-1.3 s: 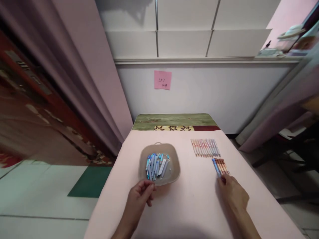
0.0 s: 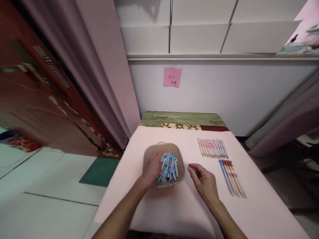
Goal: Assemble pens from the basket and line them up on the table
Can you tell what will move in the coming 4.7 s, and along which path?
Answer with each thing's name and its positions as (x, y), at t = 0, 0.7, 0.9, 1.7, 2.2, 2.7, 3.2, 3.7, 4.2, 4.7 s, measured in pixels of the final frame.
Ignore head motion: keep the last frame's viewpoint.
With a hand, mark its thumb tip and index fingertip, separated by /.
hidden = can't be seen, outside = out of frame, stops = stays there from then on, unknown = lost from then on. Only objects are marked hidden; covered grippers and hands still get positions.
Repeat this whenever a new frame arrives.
white pen refill: hidden hidden hidden (140, 166) (134, 169) (132, 171) (135, 170) (136, 172) (139, 169) (156, 156)
left hand: (161, 162)/(165, 156) (161, 165)/(163, 166) (163, 165)/(165, 166) (143, 163)/(142, 164) (137, 166)/(135, 168) (134, 167)/(136, 168) (137, 166)/(140, 163) (139, 167)/(136, 172) (141, 165)/(142, 166) unknown
right hand: (190, 169)/(189, 168) (193, 171)/(191, 172) (193, 171)/(191, 172) (182, 161)/(180, 161) (165, 166)/(163, 166) (161, 166)/(158, 165) (173, 153)/(172, 154) (173, 153)/(171, 155) (170, 155)/(168, 156) (160, 158)/(158, 155)

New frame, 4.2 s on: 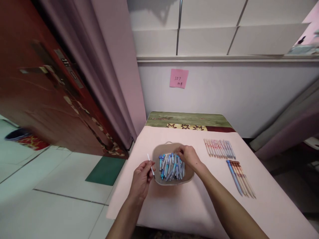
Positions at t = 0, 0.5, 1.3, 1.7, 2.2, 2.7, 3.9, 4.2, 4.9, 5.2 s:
white pen refill: (151, 166) (168, 153) (205, 137) (191, 144) (198, 142) (194, 143) (193, 144) (194, 142) (191, 145) (194, 144)
pale blue lower pen barrel: hidden hidden hidden hidden hidden hidden hidden (179, 155) (185, 161) (185, 160)
right hand: (179, 153)/(177, 155) (172, 156)/(170, 152) (208, 131)/(202, 137) (192, 140)/(192, 146) (199, 138)/(194, 139) (196, 139)/(193, 140) (194, 140)/(193, 141) (196, 139)/(194, 138) (193, 142)/(191, 142) (196, 140)/(195, 141)

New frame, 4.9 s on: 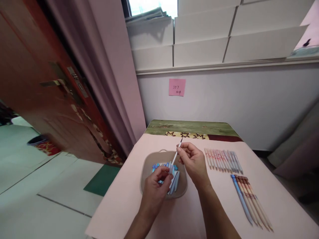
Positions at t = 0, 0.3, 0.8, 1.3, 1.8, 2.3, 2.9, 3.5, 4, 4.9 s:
white pen refill: (177, 152) (180, 151) (190, 146) (182, 147) (177, 151) (176, 151) (175, 152) (148, 158) (154, 155) (157, 156)
pale blue lower pen barrel: (171, 171) (171, 170) (166, 172) (170, 171) (171, 171) (172, 171) (172, 172) (157, 167) (161, 163) (162, 165)
left hand: (174, 175)/(173, 174) (174, 176)/(172, 174) (168, 174)/(168, 170) (170, 176)/(170, 174) (171, 177)/(171, 175) (175, 179)/(172, 175) (174, 177)/(174, 174) (162, 169)/(161, 166) (154, 155)/(153, 152) (159, 149)/(156, 152)
right hand: (178, 148)/(178, 148) (182, 146)/(182, 148) (188, 145)/(186, 141) (181, 149)/(178, 147) (174, 155)/(172, 153) (174, 155)/(172, 158) (173, 157)/(172, 158) (169, 164)/(168, 165) (164, 170)/(163, 167) (163, 171)/(161, 169)

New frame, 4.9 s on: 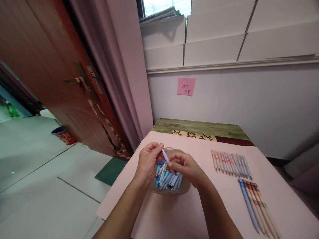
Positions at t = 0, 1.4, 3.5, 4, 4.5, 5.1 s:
white pen refill: (162, 150) (198, 156) (199, 154) (198, 166) (202, 169) (169, 168)
pale blue lower pen barrel: (167, 159) (197, 165) (199, 165) (201, 177) (206, 178) (176, 181)
left hand: (165, 144)/(162, 147) (153, 165)/(150, 161) (166, 165)/(167, 164) (167, 167)/(168, 164) (167, 159)/(168, 161) (165, 162)/(167, 160)
right hand: (168, 164)/(166, 163) (198, 164)/(196, 160) (201, 163)/(200, 161) (203, 178)/(202, 179) (206, 181)/(207, 185) (178, 185)/(178, 187)

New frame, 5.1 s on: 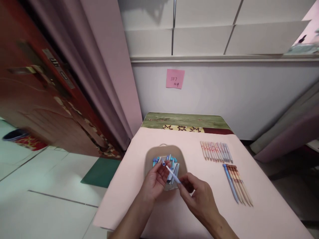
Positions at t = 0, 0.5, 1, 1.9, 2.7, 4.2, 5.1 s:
pale blue lower pen barrel: (177, 181) (184, 179) (188, 178) (184, 174) (180, 175) (179, 182) (192, 185)
blue upper pen barrel: (163, 163) (169, 164) (172, 165) (169, 162) (169, 163) (171, 169) (190, 166)
left hand: (163, 162)/(164, 161) (170, 163)/(168, 161) (173, 164)/(170, 161) (173, 162)/(169, 160) (174, 164)/(171, 162) (178, 171)/(176, 172) (148, 155)/(151, 156)
right hand: (180, 185)/(180, 186) (183, 178)/(181, 177) (185, 177)/(184, 175) (182, 178)/(183, 171) (183, 178)/(183, 184) (177, 185)/(177, 185) (192, 182)/(188, 178)

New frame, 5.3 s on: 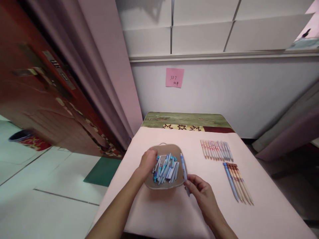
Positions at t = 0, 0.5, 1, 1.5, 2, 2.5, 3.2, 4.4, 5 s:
pale blue lower pen barrel: (186, 183) (195, 182) (177, 184) (176, 186) (180, 186) (205, 186) (232, 185) hidden (239, 197)
blue upper pen barrel: (183, 164) (191, 163) (170, 169) (170, 171) (174, 171) (199, 170) (228, 172) hidden (233, 181)
small blue pen topper: hidden hidden (164, 153) (164, 156) (171, 160) (196, 159) (224, 164) hidden (228, 170)
left hand: (155, 157)/(157, 159) (158, 156)/(160, 158) (164, 154)/(163, 151) (166, 157)/(165, 155) (172, 160)/(170, 158) (174, 163)/(171, 157) (155, 183)/(153, 176) (152, 168)/(152, 168) (165, 174)/(165, 172)
right hand: (187, 181)/(183, 179) (192, 180)/(188, 180) (179, 190)/(176, 188) (178, 190)/(176, 188) (181, 189)/(179, 188) (205, 189)/(206, 189) (232, 184)/(231, 184) (203, 139)/(200, 138) (196, 143)/(194, 143)

